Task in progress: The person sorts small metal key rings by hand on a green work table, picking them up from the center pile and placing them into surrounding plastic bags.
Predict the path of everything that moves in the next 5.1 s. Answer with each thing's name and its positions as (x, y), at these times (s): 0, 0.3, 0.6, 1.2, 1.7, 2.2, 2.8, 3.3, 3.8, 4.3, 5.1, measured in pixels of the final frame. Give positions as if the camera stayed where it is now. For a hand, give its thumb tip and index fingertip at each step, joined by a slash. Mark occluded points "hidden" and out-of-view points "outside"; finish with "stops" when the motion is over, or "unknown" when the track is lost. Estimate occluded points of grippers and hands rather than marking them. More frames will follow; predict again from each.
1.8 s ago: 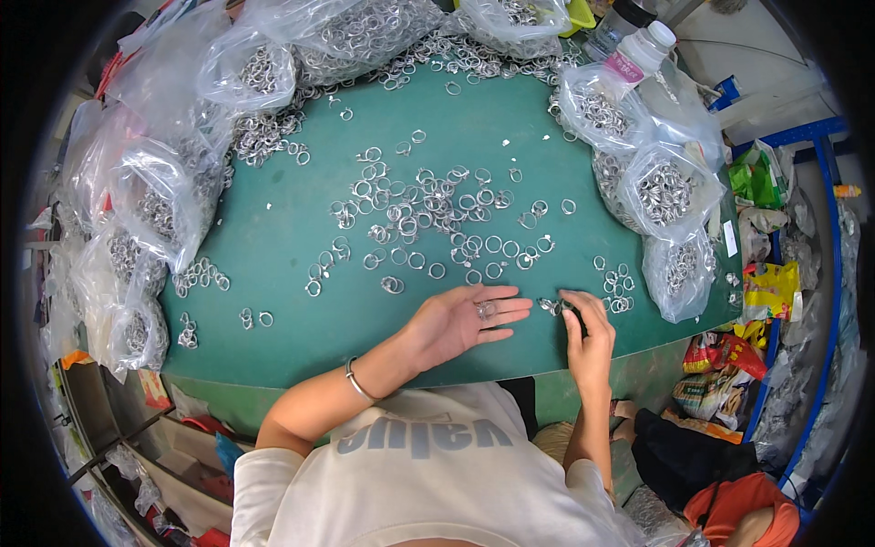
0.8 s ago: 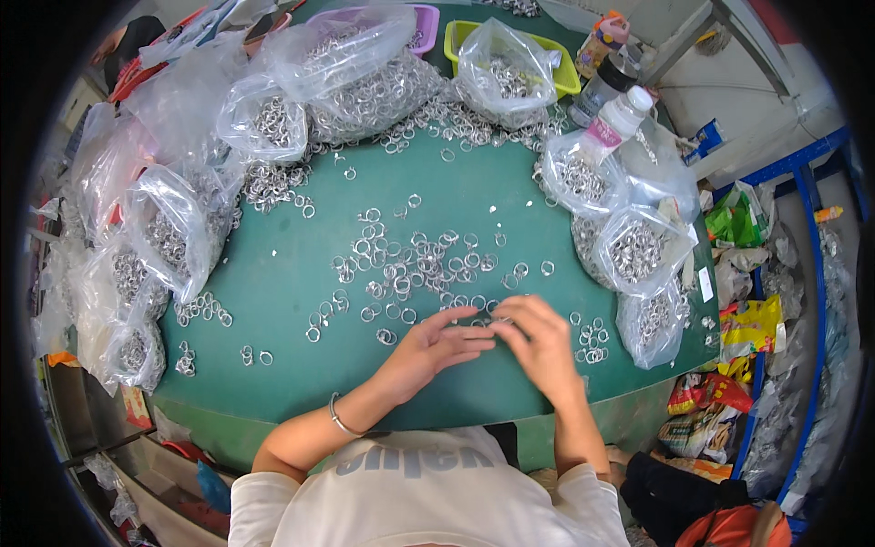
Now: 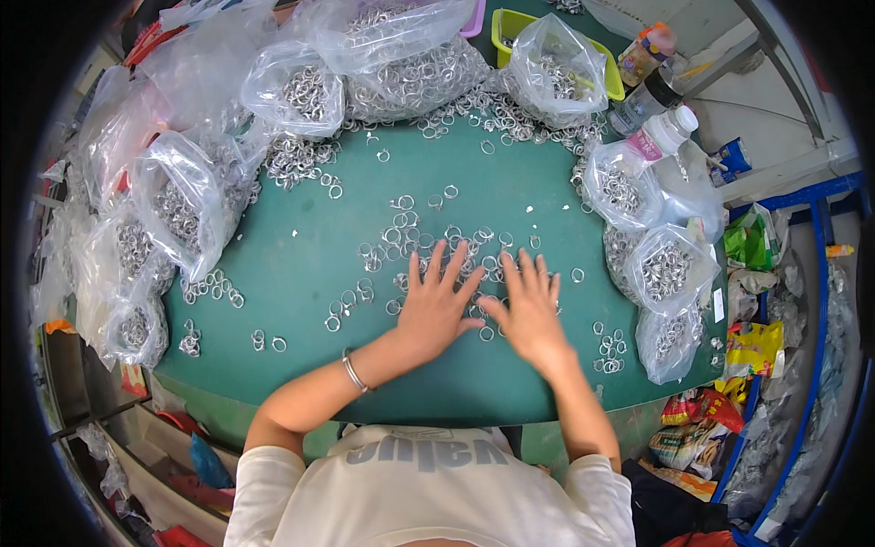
left hand: (469, 310)/(479, 276) (428, 302)/(443, 289) (386, 261)/(393, 235) (457, 270)/(462, 255) (465, 259)/(468, 249) (411, 325)/(434, 338) (392, 363)/(392, 343) (397, 352)/(396, 320) (376, 277)/(387, 262) (401, 319)/(408, 293) (392, 363)/(404, 349)
right hand: (480, 304)/(507, 256) (470, 320)/(476, 300) (532, 275)/(532, 268) (491, 279)/(486, 262) (543, 254)/(533, 236) (440, 367)/(419, 358) (494, 243)/(496, 237) (422, 383)/(420, 367) (481, 273)/(475, 259) (455, 320)/(456, 308) (434, 282)/(428, 255)

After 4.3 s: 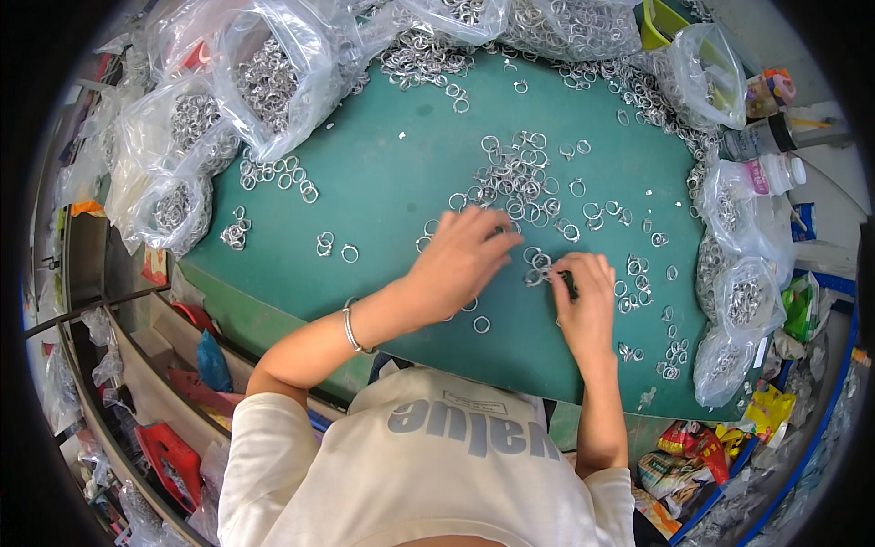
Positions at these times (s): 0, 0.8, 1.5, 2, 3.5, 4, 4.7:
left hand: (497, 261)/(515, 236) (469, 306)/(487, 294) (508, 217)/(522, 191) (483, 223)/(492, 187) (462, 169)/(473, 159) (428, 288)/(437, 278) (425, 252)/(425, 240)
right hand: (551, 278)/(556, 267) (543, 233)/(547, 202) (567, 225)/(579, 213) (496, 319)/(497, 288) (545, 217)/(544, 197) (524, 145)/(528, 136) (520, 150)/(529, 145)

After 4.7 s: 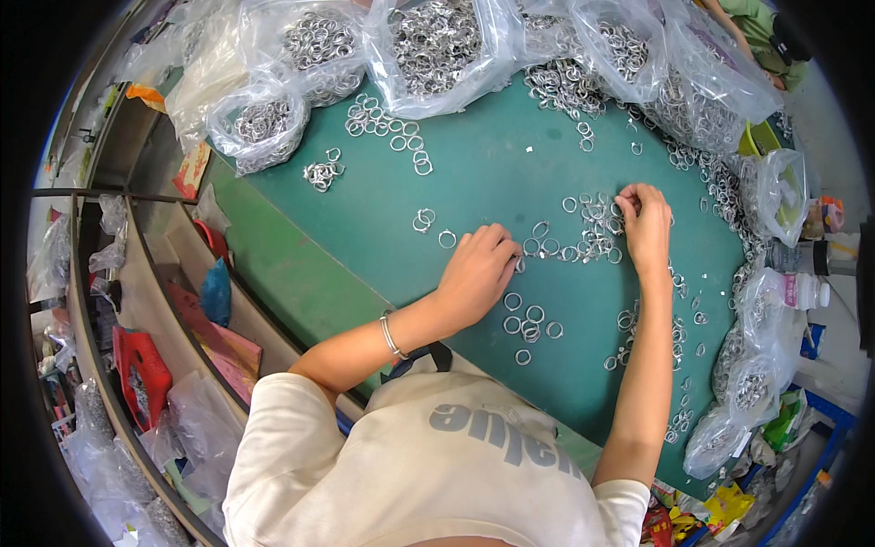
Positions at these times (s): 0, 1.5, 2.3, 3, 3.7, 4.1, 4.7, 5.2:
tight stack of silver rings: (424, 220) (384, 216) (353, 193) (386, 232) (395, 246) stops
single silver ring: (447, 239) (460, 200) (372, 190) hidden hidden hidden hidden hidden
left hand: (510, 262)/(516, 250) (396, 229)/(394, 206) (366, 208)/(359, 183) (388, 244)/(390, 224) (399, 270)/(415, 251) (401, 268)/(411, 247) (426, 253)/(431, 216) (524, 264)/(541, 230)
right hand: (615, 201)/(623, 199) (468, 212)/(467, 190) (385, 202)/(383, 182) (414, 202)/(404, 184) (465, 318)/(470, 267) (395, 164)/(412, 121) (549, 324)/(560, 295) (592, 303)/(600, 286)

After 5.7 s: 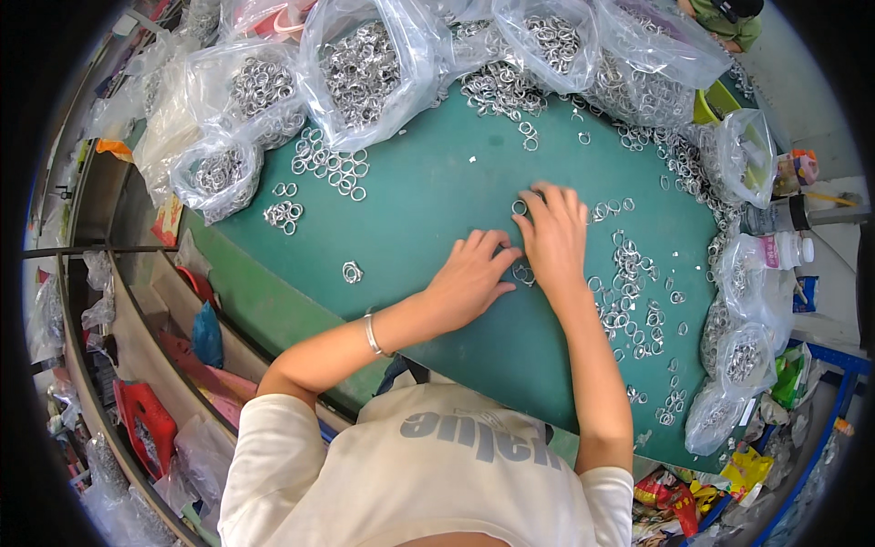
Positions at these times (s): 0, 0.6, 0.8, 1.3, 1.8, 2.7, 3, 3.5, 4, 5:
wide silver ring: hidden hidden hidden hidden hidden hidden hidden hidden (512, 324) (463, 343)
pair of silver rings: hidden hidden hidden (487, 287) (487, 287) (487, 287) (487, 287) (487, 287) (487, 287) (409, 256)
left hand: (504, 285)/(517, 252) (375, 243)/(371, 212) (446, 268)/(464, 231) (506, 251)/(531, 235) (491, 348)/(519, 336) (521, 335)/(538, 326) (547, 321)/(557, 309) (543, 335)/(545, 331) (517, 328)/(535, 318) (460, 335)/(476, 331)
right hand: (525, 221)/(529, 204) (382, 193)/(388, 154) (498, 256)/(515, 216) (586, 299)/(590, 287) (567, 347)/(585, 328) (601, 336)/(610, 322) (618, 319)/(630, 306) (569, 343)/(583, 325) (734, 364)/(747, 361) (416, 247)/(413, 242)

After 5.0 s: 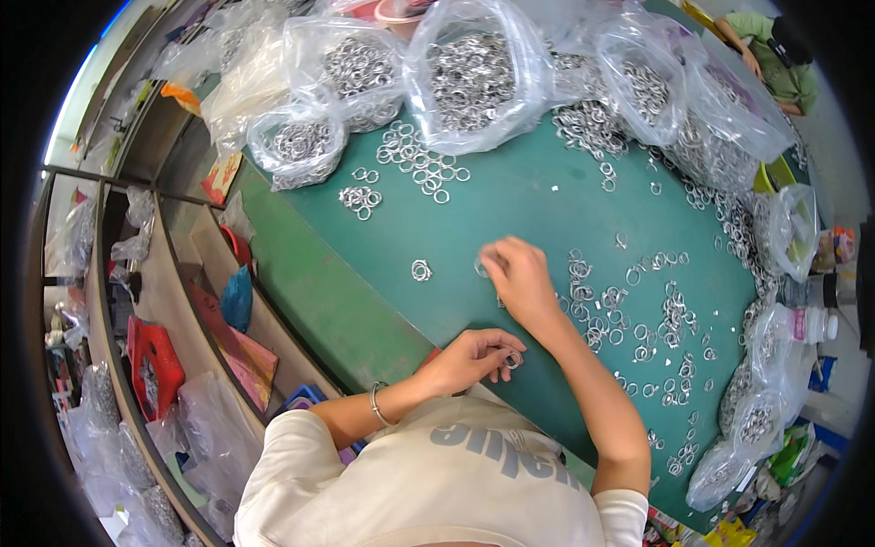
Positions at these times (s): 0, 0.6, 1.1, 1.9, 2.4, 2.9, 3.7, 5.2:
wide silver ring: (513, 360) (529, 347) (550, 355) (548, 339) (545, 349) (553, 352) (548, 367) (560, 367)
pair of silver rings: (484, 265) (502, 285) stops
left hand: (511, 352)/(527, 351) (521, 357)/(538, 339) (549, 351)/(558, 344) (543, 343)/(550, 336) (542, 349)/(551, 344) (549, 351)/(560, 344) (545, 365)/(556, 360) (552, 370)/(564, 355)
right hand: (488, 259)/(486, 253) (578, 348)/(577, 326) (629, 374)/(641, 358) (826, 162)/(835, 152) (716, 312)/(734, 293) (608, 368)/(620, 352) (661, 331)/(673, 323) (610, 376)/(601, 353)

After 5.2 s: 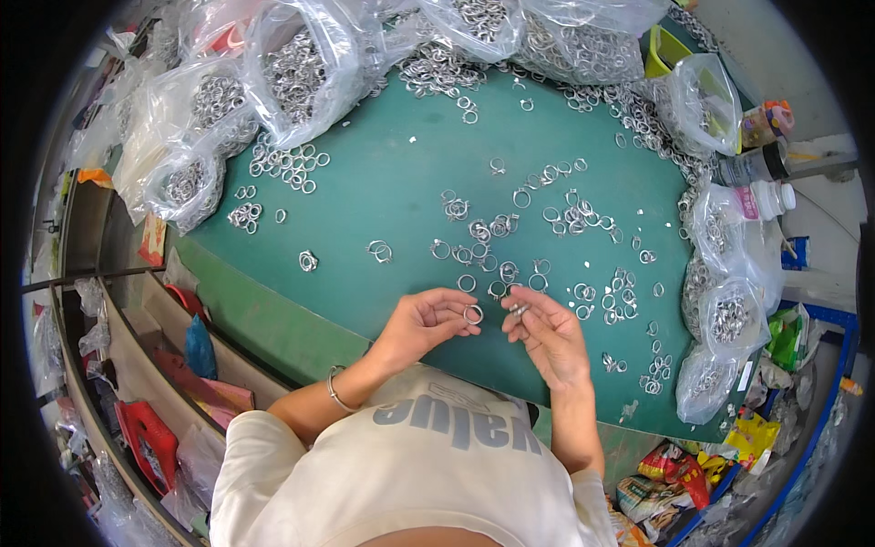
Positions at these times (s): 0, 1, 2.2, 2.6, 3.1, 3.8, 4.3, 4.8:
wide silver ring: (473, 315) (468, 308) (308, 190) hidden hidden hidden hidden hidden
ornamented silver ring: (518, 310) (743, 249) hidden hidden hidden hidden hidden hidden
ornamented silver ring: hidden hidden hidden hidden hidden hidden (545, 182) (544, 211)
left hand: (463, 320)/(473, 301) (460, 315)/(468, 295) (315, 195)/(315, 170) (427, 277)/(435, 254) (455, 272)/(465, 246) (504, 238)/(519, 206) (541, 183)/(545, 172) (537, 202)/(541, 203)
right hand: (527, 309)/(511, 288) (742, 244)/(746, 240) (513, 298)/(528, 254) (481, 305)/(473, 289) (512, 243)/(512, 223) (569, 243)/(579, 215) (583, 189)/(586, 171) (551, 217)/(549, 207)

